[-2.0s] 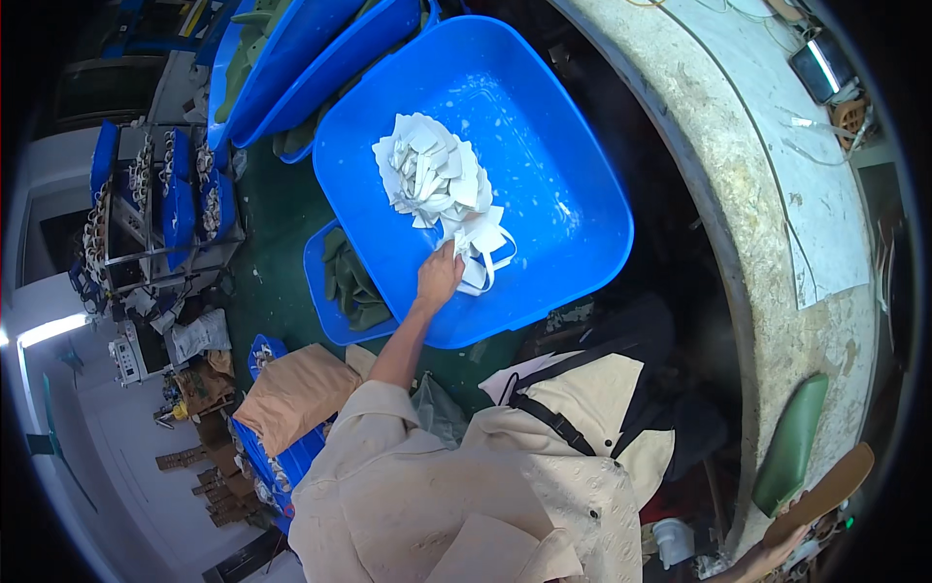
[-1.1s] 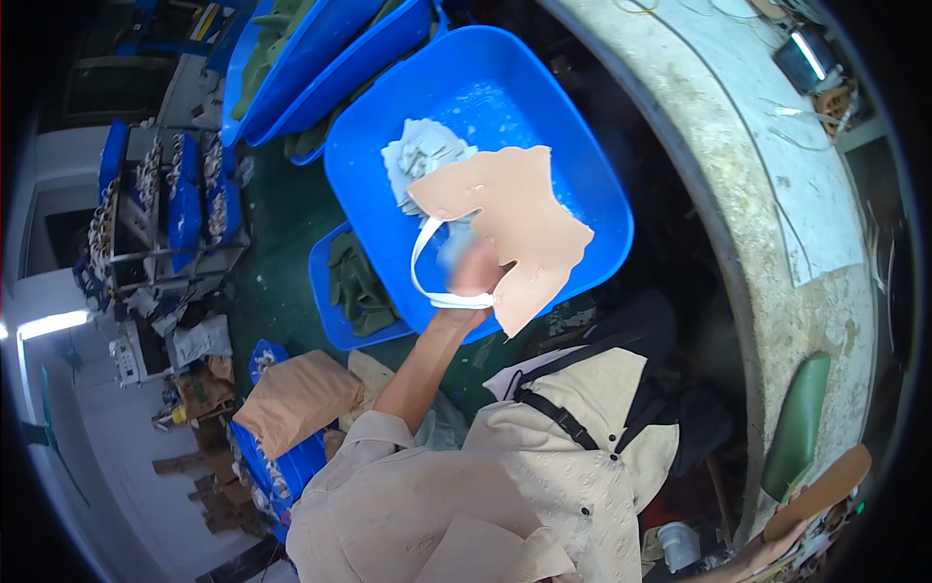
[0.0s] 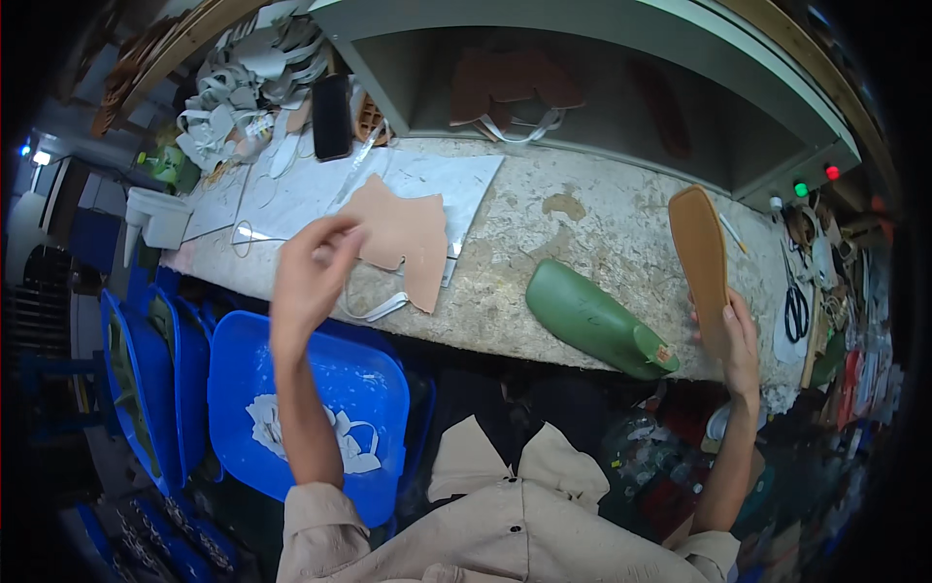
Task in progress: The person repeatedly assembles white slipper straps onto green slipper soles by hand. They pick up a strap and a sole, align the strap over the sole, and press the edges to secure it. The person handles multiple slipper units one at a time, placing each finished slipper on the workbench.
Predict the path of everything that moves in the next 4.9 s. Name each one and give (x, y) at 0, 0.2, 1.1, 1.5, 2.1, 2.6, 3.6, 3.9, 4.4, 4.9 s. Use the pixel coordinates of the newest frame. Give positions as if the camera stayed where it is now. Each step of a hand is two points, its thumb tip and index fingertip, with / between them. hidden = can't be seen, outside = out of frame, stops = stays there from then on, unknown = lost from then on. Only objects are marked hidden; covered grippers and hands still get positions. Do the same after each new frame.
white slipper strap with tan lining: (400, 233) (400, 233) (400, 233) (390, 232) (519, 80) (513, 94) stops
tan slipper sole: (702, 267) (689, 269) (759, 299) (743, 297) (740, 301) (639, 283) (539, 387) (549, 380) (567, 395) (575, 408)
green shoe last: (594, 321) (594, 321) (594, 321) (594, 321) (594, 321) (601, 355) (538, 445) (551, 439) (559, 449) (563, 456)
left hand: (356, 233)/(349, 219) (454, 143)/(425, 119) (515, 223)/(490, 181) (364, 230)/(342, 205) (474, 80)/(460, 83) (560, 335)/(545, 290) (552, 411)/(542, 386) (568, 404)/(556, 380) (573, 426)/(574, 400) (578, 435)/(586, 409)
right hand: (726, 304)/(709, 284) (717, 301)/(699, 285) (775, 339)/(760, 316) (761, 337)/(745, 313) (757, 340)/(738, 319) (676, 324)/(657, 305) (525, 493)/(563, 431) (542, 488)/(574, 433) (539, 489)/(581, 445) (605, 446)/(636, 404)

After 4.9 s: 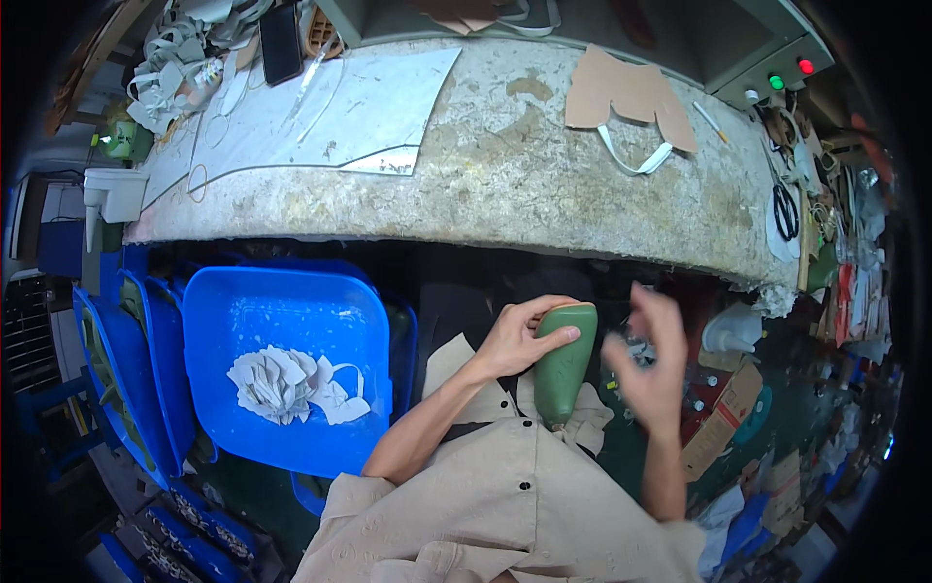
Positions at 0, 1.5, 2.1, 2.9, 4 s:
white slipper strap with tan lining: (631, 93) (691, 154) (561, 347) (564, 350) (561, 359)
left hand: (576, 334)/(579, 306) (590, 323)/(593, 293) (564, 332)/(577, 299) (569, 339)/(572, 307) (567, 345)/(573, 314)
right hand: (608, 340)/(635, 289) (734, 195)/(737, 130) (591, 326)/(595, 297) (599, 307)/(594, 299) (587, 312)/(586, 307)

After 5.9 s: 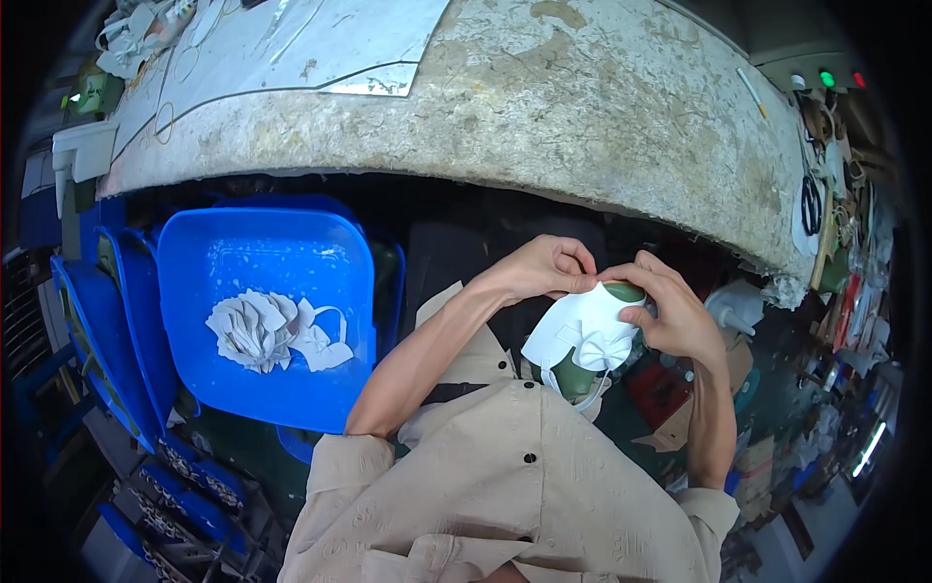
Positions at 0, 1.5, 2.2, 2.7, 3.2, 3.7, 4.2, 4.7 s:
white slipper strap with tan lining: (585, 329) (613, 348) (616, 351) (620, 353) (616, 356) (620, 354) (553, 306) (452, 264)
green shoe last: (590, 347) (598, 367) (604, 370) (605, 371) (607, 372) (602, 371) (542, 328) (487, 323)
left hand: (594, 282)/(594, 279) (568, 353)/(569, 346) (602, 373)/(607, 322) (628, 389)/(601, 349) (604, 369)/(608, 330) (631, 368)/(630, 294) (548, 296)/(545, 262) (405, 252)/(435, 221)
right hand: (629, 316)/(607, 277) (651, 345)/(654, 312) (656, 350)/(648, 319) (650, 355)/(639, 321) (658, 363)/(633, 326) (655, 361)/(627, 324) (582, 357)/(598, 305) (518, 389)/(548, 308)

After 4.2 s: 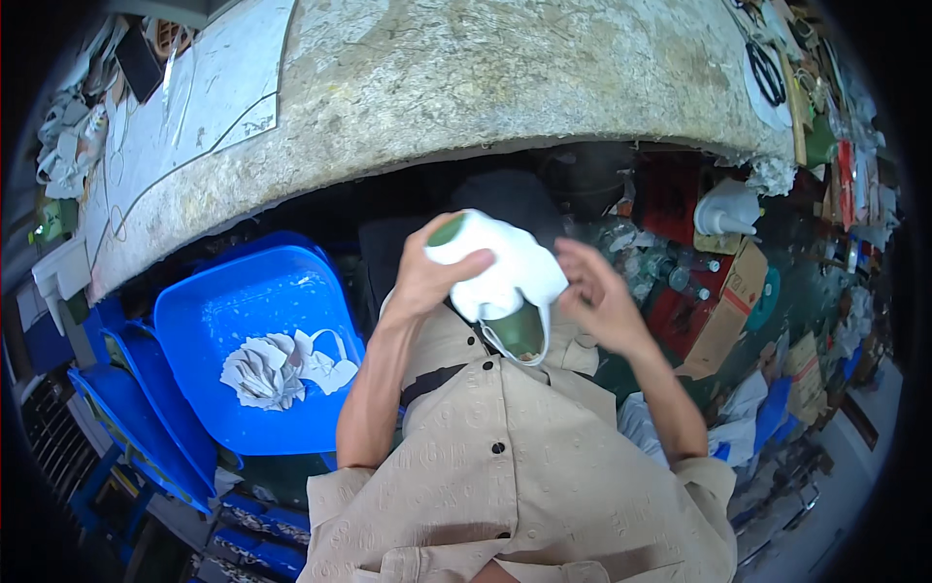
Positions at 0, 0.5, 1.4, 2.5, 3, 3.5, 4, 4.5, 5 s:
white slipper strap with tan lining: (502, 265) (387, 257) (417, 342) (446, 428) (441, 412) (444, 408) (456, 407) (462, 400) (465, 392)
tan slipper sole: hidden hidden hidden (410, 401) (392, 393) (403, 382) (411, 376) (422, 368) (425, 360)
green shoe last: (498, 291) (433, 304) (435, 365) (432, 420) (420, 409) (420, 401) (426, 399) (434, 393) (438, 385)
left hand: (491, 258)/(482, 223) (332, 263)/(362, 222) (393, 357)/(384, 312) (431, 454)/(431, 408) (430, 442)/(426, 390) (436, 440)/(438, 387) (446, 437)/(446, 385) (450, 429)/(441, 354) (454, 425)/(446, 336)
right hand: (552, 308)/(556, 249) (484, 362)/(490, 270) (487, 347)/(481, 343) (483, 402)/(470, 368) (485, 408)/(472, 381) (473, 411)/(464, 376) (464, 389)/(463, 378) (453, 377)/(456, 349) (475, 382)/(473, 365)

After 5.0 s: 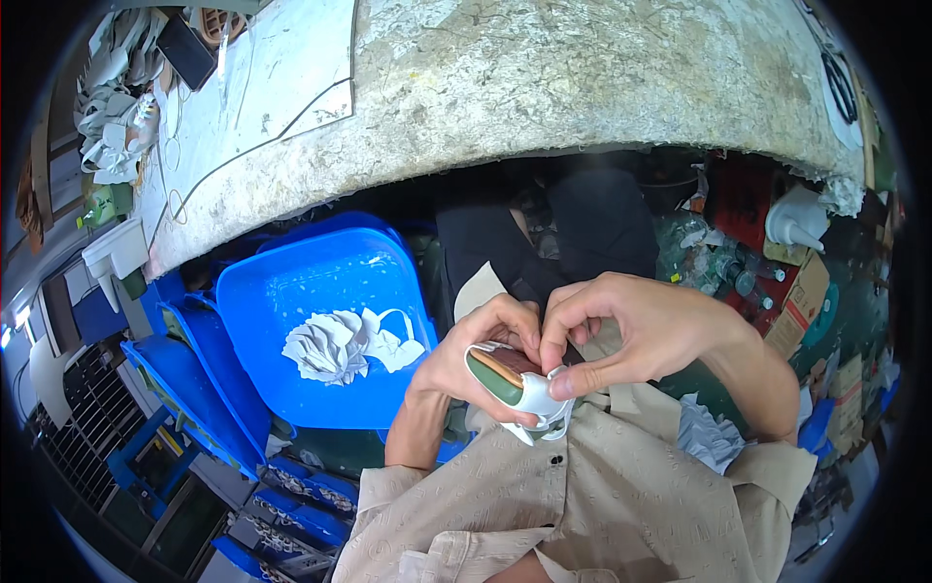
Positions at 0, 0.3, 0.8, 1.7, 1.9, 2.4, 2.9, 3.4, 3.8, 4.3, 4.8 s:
white slipper strap with tan lining: (543, 401) (545, 401) (550, 402) (550, 399) (544, 397) (525, 377) (528, 376) (530, 379) (532, 378) stops
tan slipper sole: (505, 363) (507, 364) (511, 364) (511, 361) (500, 357) (470, 343) (464, 340) (472, 345) (476, 345) (489, 339) (489, 342)
left hand: (525, 428)/(530, 342) (529, 428)/(526, 348) (533, 430)/(534, 353) (535, 428)/(531, 353) (530, 427)/(524, 352) (516, 411)/(503, 341) (513, 406)/(497, 340) (514, 410)/(498, 343) (519, 408)/(502, 345) (527, 404)/(512, 340) (526, 408)/(514, 344)
right hand: (558, 397)/(555, 375) (547, 395)/(558, 376) (569, 390)/(570, 371) (561, 383)/(557, 377) (567, 382)/(556, 362) (556, 403)/(561, 361) (542, 417)/(551, 347) (542, 424)/(542, 351) (542, 421)/(538, 352) (545, 416)/(538, 352) (545, 413)/(541, 355)

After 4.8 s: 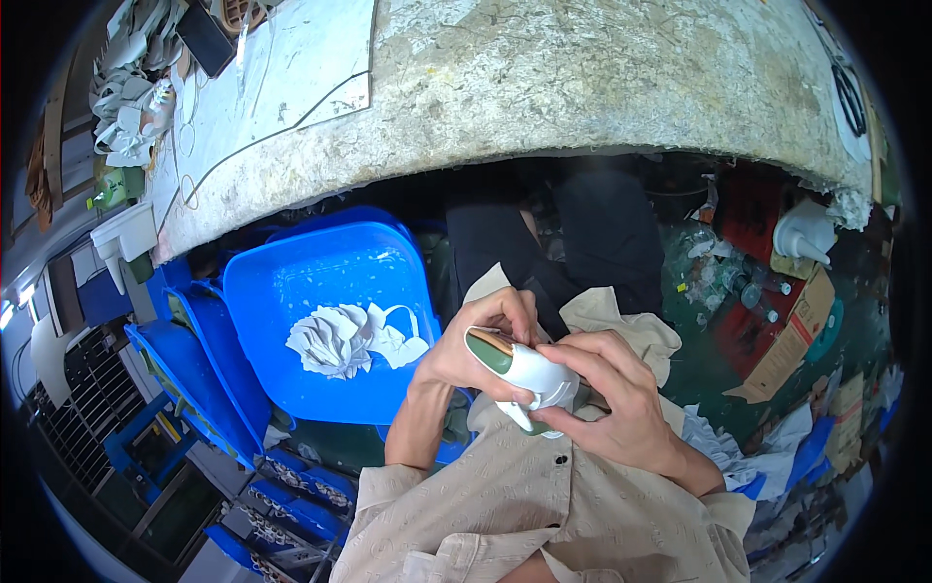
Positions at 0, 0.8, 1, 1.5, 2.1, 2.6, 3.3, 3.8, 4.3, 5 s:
white slipper strap with tan lining: (542, 377) (530, 379) (510, 399) (498, 443) (481, 399) (407, 272) (222, 165) (159, 173) stops
tan slipper sole: (494, 340) (478, 340) (477, 363) (468, 424) (495, 368) (413, 288) (300, 171) (185, 199) stops
green shoe last: (515, 375) (513, 380) (506, 397) (486, 432) (503, 403) (427, 301) (359, 333) outside hidden hidden
left hand: (528, 405)/(519, 339) (508, 405)/(504, 337) (491, 433)/(501, 359) (479, 462)/(488, 435) (450, 430)/(463, 368) (327, 288)/(391, 187) (181, 186)/(215, 131) (179, 146)/(181, 148) (239, 77)/(236, 65) outside
right hand: (548, 411)/(546, 350) (539, 414)/(548, 355) (546, 433)/(551, 371) (550, 461)/(547, 388) (545, 442)/(552, 361) (556, 351)/(534, 271) (615, 310)/(596, 206) (728, 119)/(719, 38) outside (650, 51)/outside

